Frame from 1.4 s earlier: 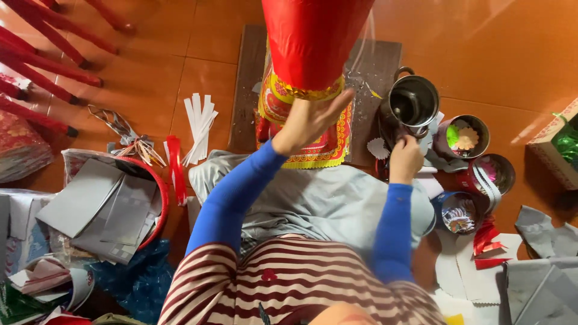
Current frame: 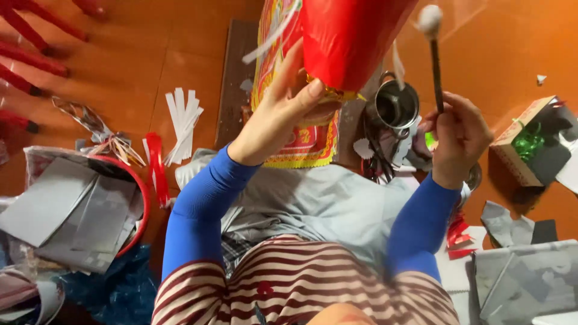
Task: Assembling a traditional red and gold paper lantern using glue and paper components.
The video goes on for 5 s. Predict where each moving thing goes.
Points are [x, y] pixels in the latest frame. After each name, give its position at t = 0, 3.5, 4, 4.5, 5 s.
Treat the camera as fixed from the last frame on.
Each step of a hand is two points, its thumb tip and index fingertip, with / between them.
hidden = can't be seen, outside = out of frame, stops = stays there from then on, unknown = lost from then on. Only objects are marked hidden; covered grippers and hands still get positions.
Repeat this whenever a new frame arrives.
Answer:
red and gold paper lantern: [325, 59] [346, 51] [343, 53] [348, 69] [329, 55]
glue brush with white tip: [436, 68] hidden hidden hidden [408, 121]
left hand: [318, 85]/[309, 37] [360, 72]/[334, 16] [361, 73]/[344, 23] [356, 77]/[339, 38] [316, 130]/[321, 124]

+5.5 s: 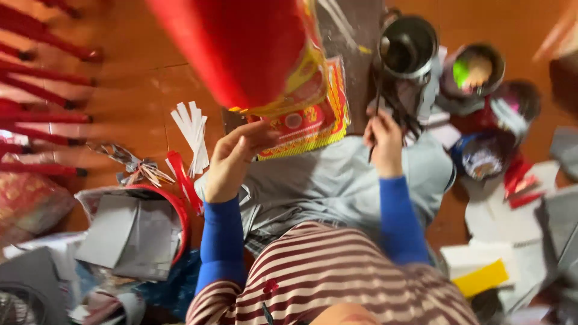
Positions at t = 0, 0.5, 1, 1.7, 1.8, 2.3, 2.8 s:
red and gold paper lantern: [257, 54] [265, 43] [269, 43] [255, 64] [255, 67] [256, 51] [251, 49]
glue brush with white tip: [378, 90] [262, 132] [287, 143] [289, 143] [294, 137] [396, 26] [383, 80]
left hand: [242, 136]/[260, 121] [198, 97]/[250, 71] [203, 97]/[253, 79] [177, 113]/[231, 100] [176, 114]/[233, 98] [183, 135]/[219, 95] [219, 155]/[236, 119]
right hand: [375, 120]/[370, 113] [267, 181]/[258, 163] [283, 195]/[273, 179] [287, 184]/[276, 169] [290, 172]/[280, 157] [390, 71]/[391, 62] [397, 90]/[397, 90]

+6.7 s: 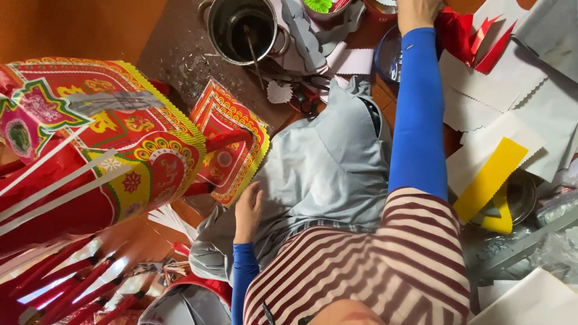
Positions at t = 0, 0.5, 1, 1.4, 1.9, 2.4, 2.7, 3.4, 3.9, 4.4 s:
blue scalloped paper strip: hidden hidden hidden [242, 150] [228, 172] [197, 198] [233, 192] [192, 222] [132, 210] [97, 192]
blue scalloped paper strip: hidden hidden hidden [223, 155] [207, 182] [333, 85] [353, 166] stops
left hand: [261, 191]/[257, 182] [264, 193]/[259, 184] [263, 193]/[259, 183] [260, 162]/[252, 145] [241, 168]/[240, 158] [204, 192]/[202, 188] [222, 195]/[216, 183] [171, 262]/[165, 259] outside outside

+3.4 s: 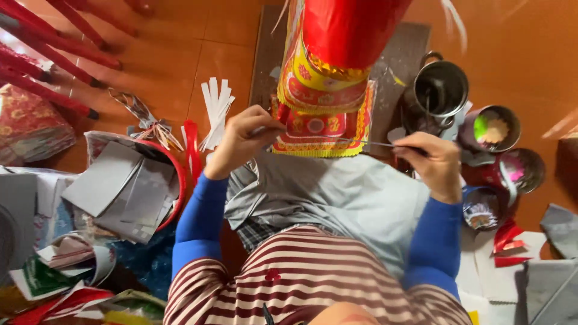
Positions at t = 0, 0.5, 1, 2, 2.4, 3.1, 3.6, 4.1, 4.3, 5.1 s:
red and gold paper lantern: [339, 45] [339, 45] [339, 45] [339, 45] outside [327, 2] [323, 7] [317, 19] [303, 22] [282, 0]
blue scalloped paper strip: [339, 139] [361, 89] [377, 56] [326, 65] [311, 69] [310, 67] [311, 61] [308, 64] [284, 65] [271, 71]
left hand: [279, 136]/[283, 129] [186, 72]/[189, 71] outside/[153, 1] outside outside outside outside outside outside outside
right hand: [399, 149]/[399, 143] outside outside outside [420, 6]/[418, 9] outside outside outside [408, 40]/[410, 32] outside

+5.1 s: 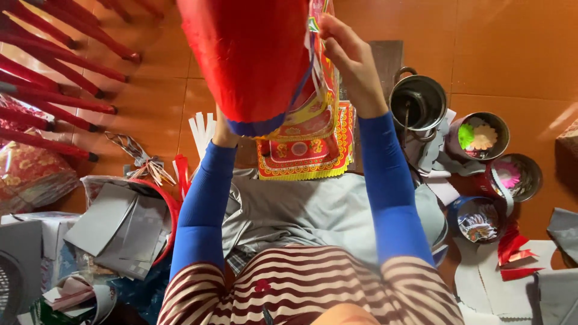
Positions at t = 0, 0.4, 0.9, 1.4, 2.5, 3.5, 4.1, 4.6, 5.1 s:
red and gold paper lantern: [262, 68] [279, 61] [305, 69] [313, 59] [312, 62] [282, 41] [302, 71] [303, 95] [303, 95]
blue scalloped paper strip: [257, 126] [248, 122] [242, 122] [214, 96] [303, 89] [294, 65] [286, 82] [272, 100] [272, 100]
left hand: [225, 62]/[234, 45] [259, 71]/[258, 57] [252, 66]/[251, 51] [252, 90]/[256, 81] [272, 39]/[274, 44] [269, 36]/[274, 23] [268, 56]/[267, 38] [177, 173]/[179, 174] [234, 152]/[236, 155]
right hand: [330, 41]/[324, 19] [322, 32]/[317, 26] [347, 40]/[358, 19] [280, 111]/[259, 90] [352, 76]/[360, 57] [343, 36]/[340, 14] [351, 53]/[356, 32] [367, 146]/[367, 139] [332, 175]/[331, 173]

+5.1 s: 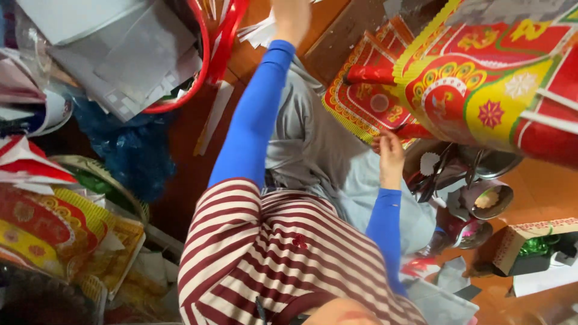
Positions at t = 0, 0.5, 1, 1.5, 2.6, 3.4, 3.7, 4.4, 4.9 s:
thin white paper strip: hidden hidden [287, 17] [290, 13] [268, 28] [383, 76] [391, 145] [450, 130] [463, 148]
left hand: outside/[301, 5] [322, 9]/[325, 4] [325, 3]/outside [326, 5]/outside [321, 29]/[316, 18] [388, 57]/[392, 52] [423, 106]/[419, 101] [419, 140]/[417, 136] [391, 138]/[396, 128]
right hand: [384, 136]/[381, 130] [375, 135]/[374, 130] [365, 138]/[368, 129] [362, 138]/[366, 130] [361, 138]/[364, 130] [388, 102]/[389, 85] [392, 112]/[382, 107] [416, 145]/[428, 137] [458, 147]/[463, 144]

